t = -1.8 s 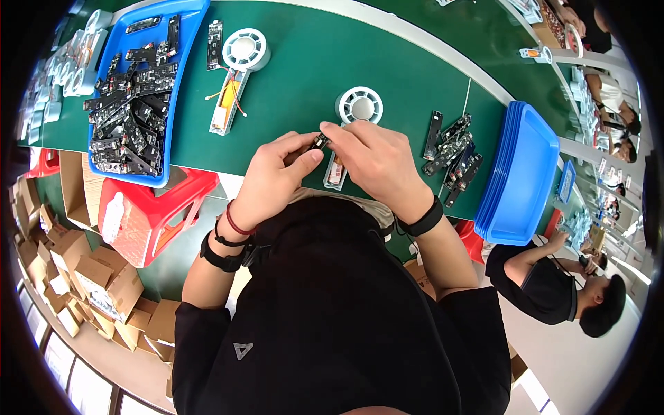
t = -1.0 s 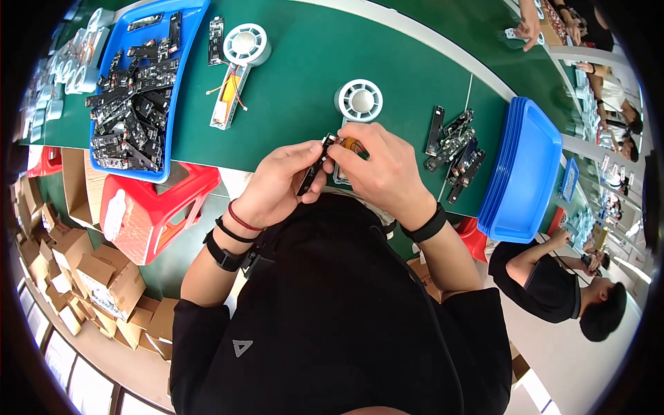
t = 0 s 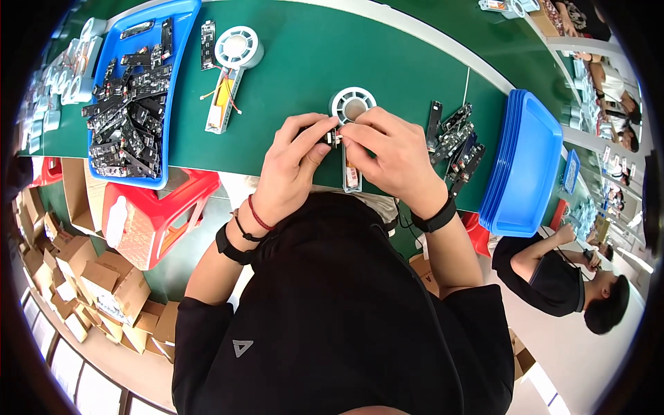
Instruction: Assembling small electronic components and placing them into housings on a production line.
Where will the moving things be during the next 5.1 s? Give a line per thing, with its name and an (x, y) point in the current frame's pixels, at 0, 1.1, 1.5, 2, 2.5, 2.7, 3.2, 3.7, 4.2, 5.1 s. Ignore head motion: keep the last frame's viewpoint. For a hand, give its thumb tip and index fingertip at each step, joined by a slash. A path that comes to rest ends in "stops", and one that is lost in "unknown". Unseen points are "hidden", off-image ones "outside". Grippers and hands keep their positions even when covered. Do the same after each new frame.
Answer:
narrow black circuit board: (325, 140) (317, 159) (315, 154) (325, 157) (333, 158) (327, 156) (333, 156) (333, 155) (325, 151) (322, 143)
left hand: (326, 147)/(336, 121) (320, 152)/(335, 141) (322, 158)/(331, 138) (328, 167)/(337, 141) (329, 165)/(338, 142) (329, 162)/(339, 141) (335, 155)/(348, 141) (335, 149)/(348, 161) (323, 152)/(329, 160) (328, 146)/(334, 127)
right hand: (352, 139)/(347, 132) (378, 167)/(363, 153) (370, 167)/(365, 157) (362, 158)/(364, 155) (352, 149)/(350, 141) (348, 149)/(349, 141) (351, 149)/(352, 143) (350, 147)/(350, 142) (346, 154)/(339, 142) (345, 143)/(345, 132)

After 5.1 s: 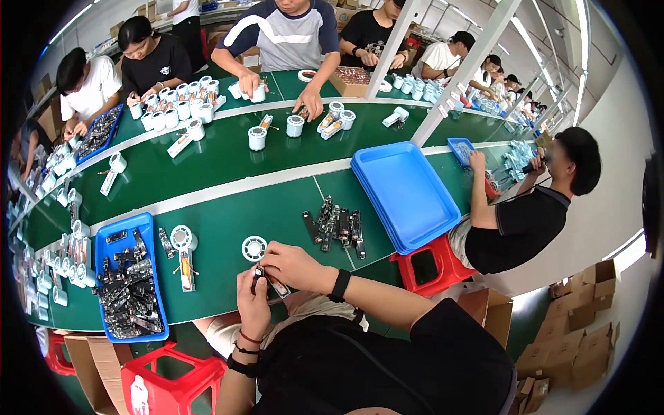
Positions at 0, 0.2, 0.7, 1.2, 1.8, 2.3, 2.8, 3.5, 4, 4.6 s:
light blue handheld fan housing: (264, 264) (264, 264) (264, 264) (264, 264) (262, 266) (261, 263) (259, 241) (286, 160) (304, 142) (304, 142)
narrow black circuit board: (256, 279) (253, 281) (254, 278) (262, 279) (272, 280) (269, 276) (266, 257) (285, 171) (297, 150) (297, 150)
light blue handheld fan housing: (186, 256) (186, 256) (186, 256) (186, 256) (186, 256) (186, 256) (186, 256) (186, 256) (189, 265) (272, 253)
left hand: (261, 279)/(260, 267) (260, 277)/(262, 269) (260, 276)/(263, 271) (260, 276)/(264, 271) (257, 268)/(257, 270) (253, 268)/(249, 272) (258, 244)/(256, 251) (215, 246)/(204, 239) (201, 290)/(183, 273) (280, 284)/(262, 268)
right hand: (268, 271)/(265, 265) (268, 273)/(267, 266) (274, 277)/(271, 267) (272, 276)/(271, 270) (267, 262)/(266, 257) (266, 267)/(268, 265) (264, 252)/(272, 256) (279, 172)/(288, 181) (310, 176)/(319, 178) (317, 233)/(321, 220)

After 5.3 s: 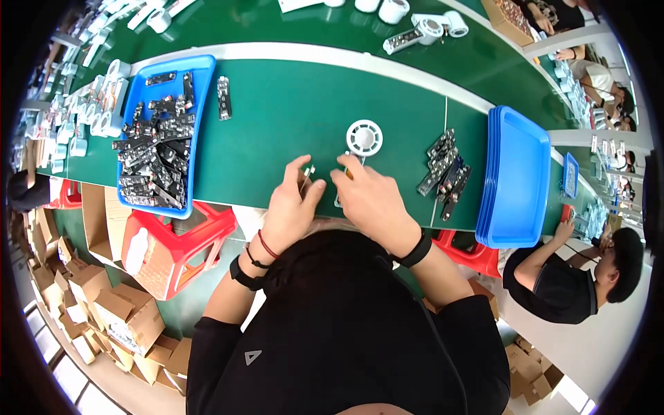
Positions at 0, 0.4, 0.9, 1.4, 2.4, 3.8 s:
narrow black circuit board: (306, 178) (333, 182) (332, 176) (330, 177) (322, 192) (326, 182)
left hand: (317, 187)/(315, 174) (337, 181)/(345, 168) (338, 183)/(339, 164) (337, 182)/(340, 166) (336, 192)/(345, 189) (336, 189)/(340, 165)
right hand: (347, 188)/(341, 178) (345, 173)/(346, 168) (346, 172)/(346, 166) (345, 173)/(345, 166) (348, 188)/(347, 179) (351, 181)/(350, 175)

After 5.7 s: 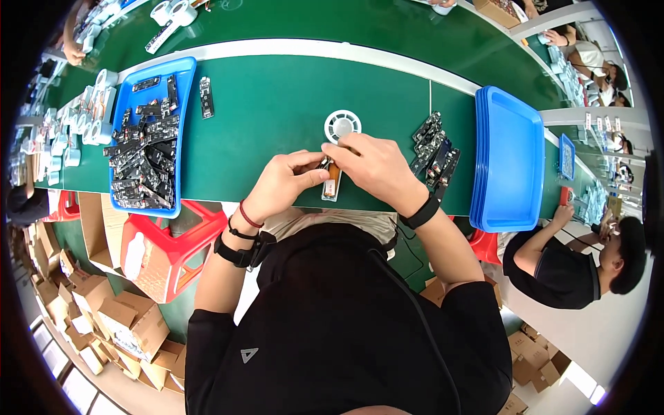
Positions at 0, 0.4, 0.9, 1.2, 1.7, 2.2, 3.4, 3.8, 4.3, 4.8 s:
light blue handheld fan housing: (337, 151) (337, 151) (337, 151) (337, 151) (337, 151) (348, 150) (340, 70) outside outside outside
narrow black circuit board: (320, 166) (312, 157) (337, 158) (338, 162) (349, 171) (354, 167) (348, 85) (356, 8) outside outside
left hand: (325, 173)/(329, 154) (338, 166)/(338, 147) (359, 156)/(353, 149) (359, 155)/(350, 145) (349, 145)/(355, 145) (356, 149)/(351, 145) (291, 124)/(269, 111) (126, 100)/(106, 97) (129, 98)/(110, 87) (131, 96)/(124, 80)
right hand: (344, 161)/(337, 154) (346, 156)/(341, 145) (363, 141)/(362, 135) (362, 146)/(359, 137) (363, 139)/(364, 136) (370, 143)/(368, 136) (354, 79)/(367, 78) (363, 6)/(377, 9) (398, 54)/(404, 53) (405, 88)/(410, 87)

